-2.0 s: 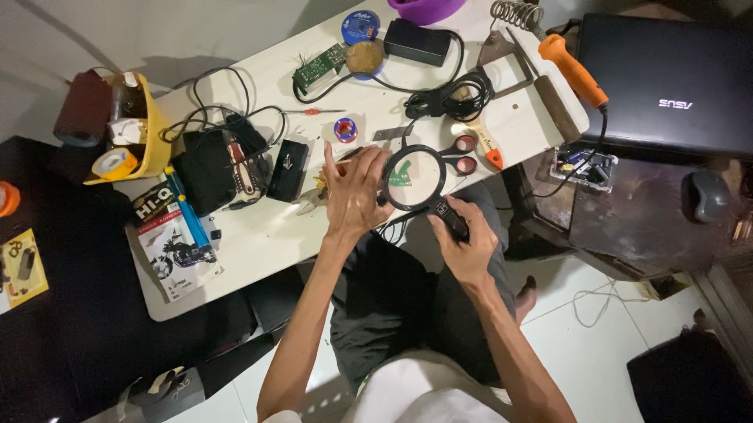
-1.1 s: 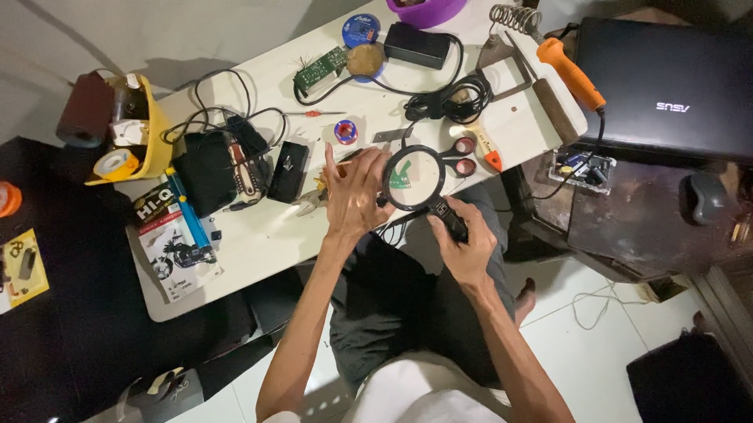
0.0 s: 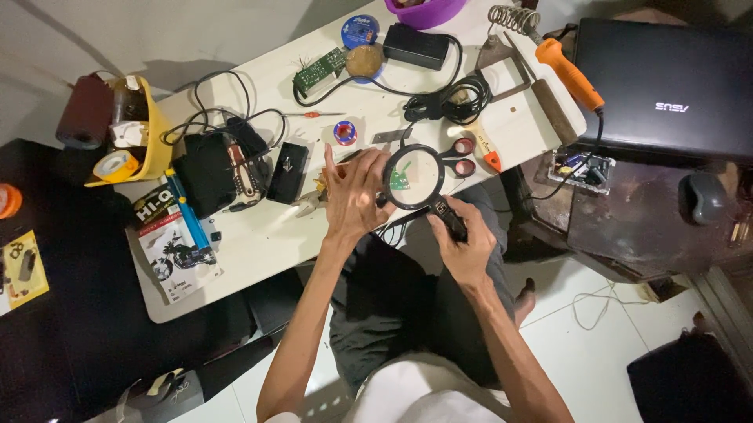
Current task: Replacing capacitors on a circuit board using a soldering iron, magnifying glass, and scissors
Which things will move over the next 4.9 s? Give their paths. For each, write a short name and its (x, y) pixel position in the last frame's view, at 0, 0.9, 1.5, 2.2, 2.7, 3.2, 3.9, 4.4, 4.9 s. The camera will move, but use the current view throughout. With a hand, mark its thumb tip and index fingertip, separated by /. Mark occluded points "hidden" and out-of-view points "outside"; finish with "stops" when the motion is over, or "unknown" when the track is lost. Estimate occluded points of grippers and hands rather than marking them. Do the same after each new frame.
black magnifying glass: (421, 187) (420, 185) (421, 185) (419, 186) (434, 131) (425, 97) stops
left hand: (392, 193)/(388, 151) (400, 186)/(387, 152) (395, 187)/(387, 153) (398, 187)/(387, 151) (401, 186)/(384, 156) (398, 185)/(386, 153) (399, 185)/(387, 154) (400, 182)/(386, 152) (399, 177)/(381, 146)
right hand: (431, 212)/(447, 199) (433, 212)/(446, 197) (432, 211)/(445, 196) (429, 212)/(443, 198) (449, 164)/(462, 150) (441, 115)/(451, 94) (453, 161)/(446, 154) (461, 170)/(450, 151) (461, 174)/(453, 156)

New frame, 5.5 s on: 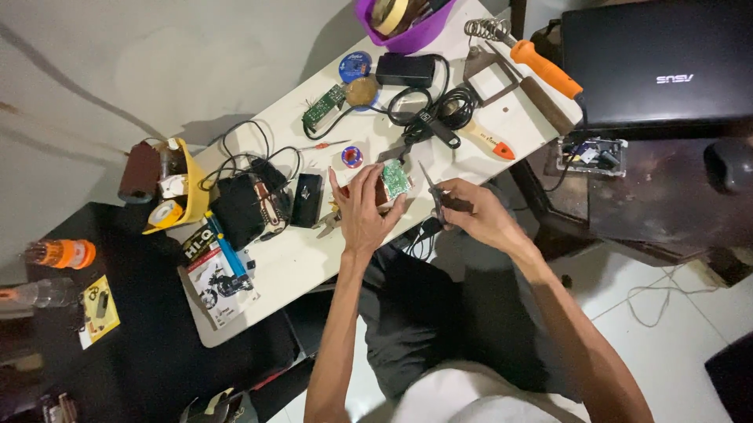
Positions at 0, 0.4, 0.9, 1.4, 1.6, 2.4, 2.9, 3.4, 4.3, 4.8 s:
scissors with black and red handles: (438, 195) (431, 198) (425, 196) (422, 195) (422, 195) (419, 192) stops
right hand: (446, 210)/(438, 184) (440, 211)/(427, 193) (436, 211)/(422, 193) (433, 214)/(424, 186) (429, 215)/(424, 188) (426, 214)/(422, 187) (427, 211)/(418, 189) (426, 214)/(419, 193) (434, 210)/(430, 187) (433, 207)/(428, 181)

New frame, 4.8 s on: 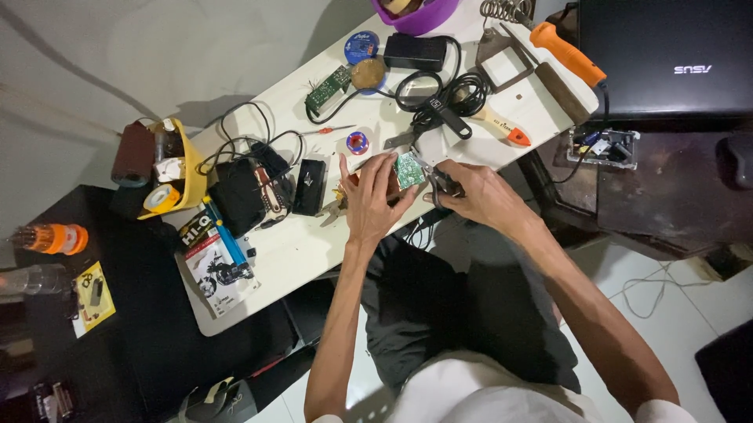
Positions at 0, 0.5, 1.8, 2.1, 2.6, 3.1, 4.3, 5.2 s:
scissors with black and red handles: (433, 179) (430, 177) (434, 180) (433, 178) (444, 170) (426, 154) (440, 167) (440, 165)
right hand: (442, 197)/(438, 169) (437, 197)/(434, 172) (436, 196)/(442, 176) (441, 195)/(441, 176) (443, 183)/(444, 173) (427, 159)/(427, 139) (455, 185)/(446, 162) (454, 175)/(448, 160)

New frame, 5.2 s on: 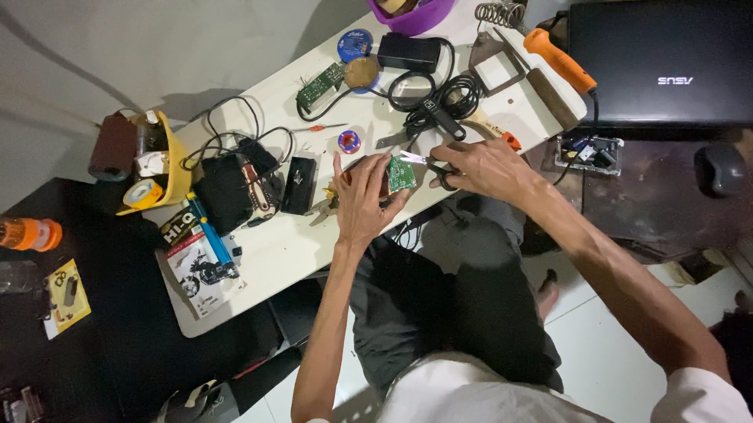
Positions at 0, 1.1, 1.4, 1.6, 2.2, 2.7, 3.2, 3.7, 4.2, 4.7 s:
scissors with black and red handles: (432, 165) (436, 165) (431, 167) (430, 165) (430, 163) (434, 169) (434, 164) (464, 170) (453, 163) (449, 157)
right hand: (446, 175)/(440, 160) (440, 182)/(439, 159) (442, 183)/(436, 163) (441, 181)/(436, 162) (441, 178)/(444, 168) (434, 187)/(436, 163) (444, 177)/(443, 158) (467, 187)/(461, 164) (456, 178)/(463, 160) (459, 177)/(458, 165)

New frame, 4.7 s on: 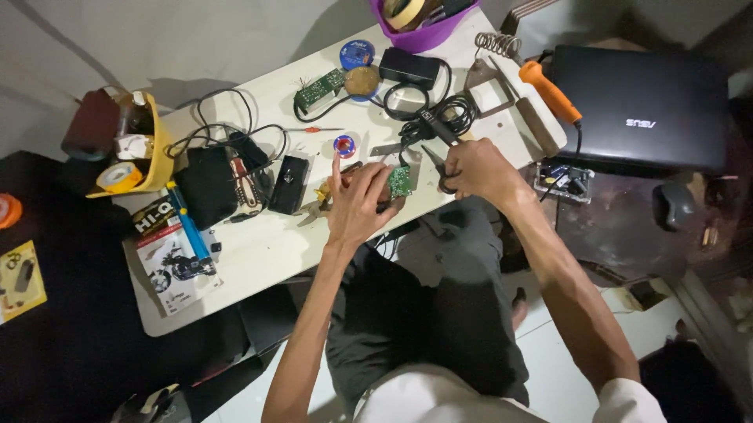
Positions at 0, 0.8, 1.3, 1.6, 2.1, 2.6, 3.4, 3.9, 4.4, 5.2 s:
green circuit board with copper shield: (388, 183) (391, 181) (399, 184) stops
left hand: (404, 195)/(392, 165) (407, 195)/(392, 164) (407, 197)/(398, 165) (471, 218)/(471, 210) (487, 225)/(489, 224) (494, 230)/(488, 229) (498, 226)/(492, 228) (491, 224)/(488, 228) (490, 224)/(488, 227) (470, 224)/(475, 224)
right hand: (449, 188)/(449, 176) (477, 148)/(467, 181) (463, 180)/(454, 216) (469, 208)/(472, 261) (477, 220)/(478, 272) (475, 225)/(477, 273) (463, 228)/(468, 267) (463, 224)/(472, 267) (468, 223)/(479, 268) (461, 227)/(465, 261)

